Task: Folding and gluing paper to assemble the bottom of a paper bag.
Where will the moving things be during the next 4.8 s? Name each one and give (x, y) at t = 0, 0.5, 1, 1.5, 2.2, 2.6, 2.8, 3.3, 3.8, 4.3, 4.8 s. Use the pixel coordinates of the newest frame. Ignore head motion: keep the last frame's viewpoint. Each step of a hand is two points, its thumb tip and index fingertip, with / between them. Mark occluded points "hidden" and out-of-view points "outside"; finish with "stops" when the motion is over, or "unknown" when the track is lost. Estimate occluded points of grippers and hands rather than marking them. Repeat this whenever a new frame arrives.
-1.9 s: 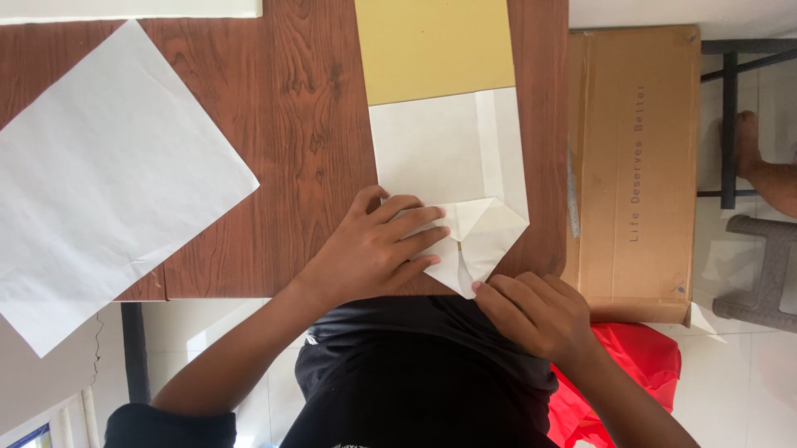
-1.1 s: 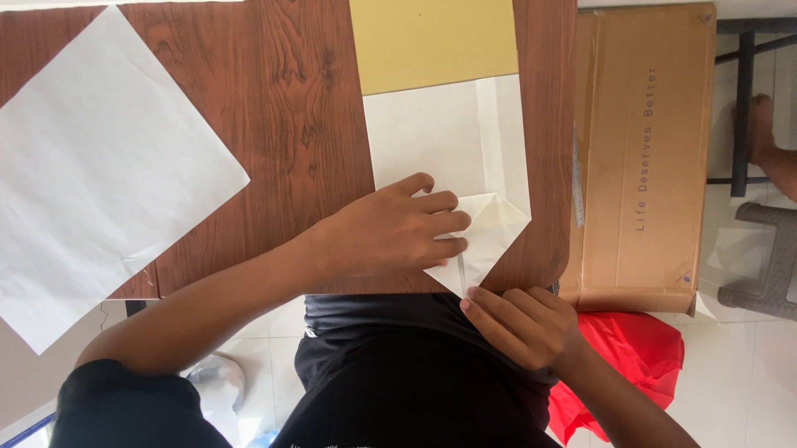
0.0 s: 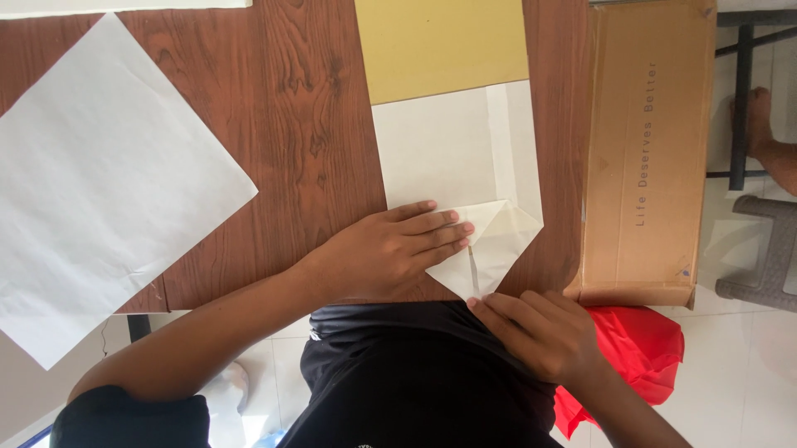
left hand: (434, 264)/(468, 240) (452, 296)/(469, 239) (451, 294)/(447, 263) (447, 289)/(441, 267) (436, 263)/(431, 271) (442, 272)/(434, 276) (455, 278)/(447, 274) (455, 260)/(445, 261) (453, 248)/(440, 255) (453, 239)/(437, 249) (451, 241)/(463, 233)
right hand: (485, 305)/(477, 300) (488, 296)/(481, 308) (487, 289)/(480, 299) (485, 277)/(482, 284) (476, 269)/(476, 270) (485, 274)/(493, 278) (488, 268)/(488, 270) (489, 249)/(490, 250) (483, 238)/(488, 245) (484, 228)/(490, 234) (488, 225)/(493, 226)

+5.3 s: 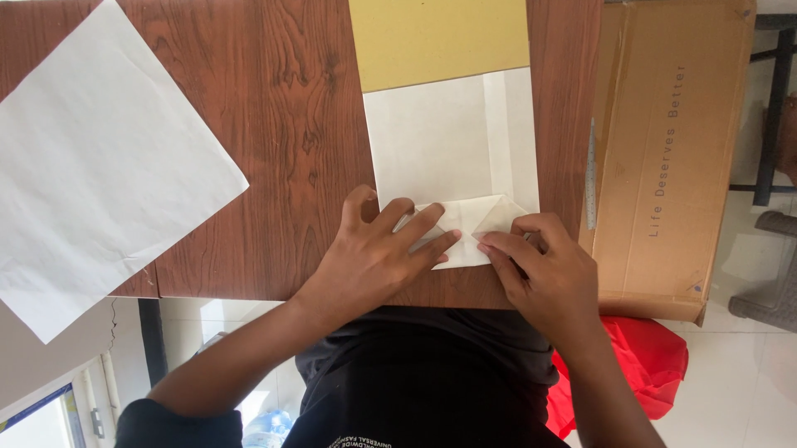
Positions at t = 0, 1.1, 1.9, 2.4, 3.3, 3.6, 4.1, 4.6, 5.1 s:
white paper bag: (452, 171) (452, 174) (439, 187) (437, 187) (436, 184) (441, 184) (438, 185) (437, 189) (439, 197)
left hand: (445, 254)/(448, 238) (440, 274)/(452, 232) (415, 274)/(412, 240) (385, 282)/(389, 268) (388, 279)/(419, 249) (395, 280)/(422, 249) (425, 250)/(425, 239) (433, 281)/(433, 267) (421, 314)/(425, 292)
right hand: (491, 240)/(488, 240) (503, 263)/(471, 242) (475, 281)/(474, 274) (445, 261)/(444, 243) (441, 250)/(433, 252) (436, 267)/(435, 261) (451, 249)/(452, 205) (443, 277)/(445, 267) (451, 314)/(453, 295)

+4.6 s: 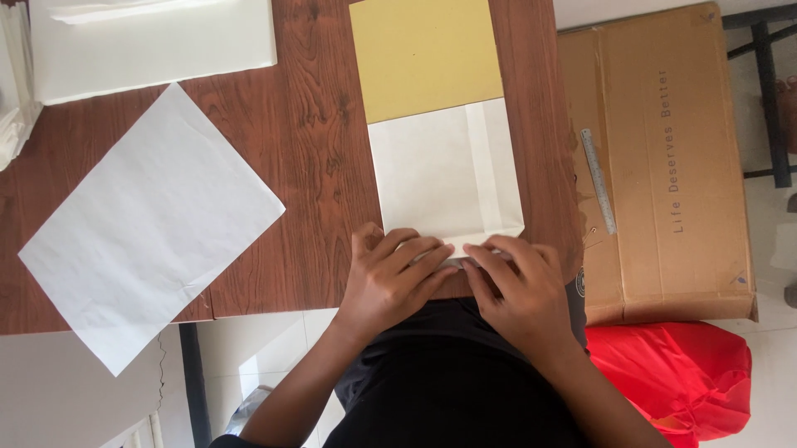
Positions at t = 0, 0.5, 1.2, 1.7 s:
white paper bag: (446, 182) (449, 190) (465, 266) (459, 316)
yellow cardboard template: (426, 53) (426, 53) (417, 141) (289, 223)
left hand: (455, 264)/(452, 248) (449, 299)/(449, 275) (479, 396)/(461, 373) (310, 396)/(292, 334)
right hand: (463, 261)/(463, 248) (475, 292)/(475, 274) (485, 329)/(471, 324) (514, 367)/(505, 339)

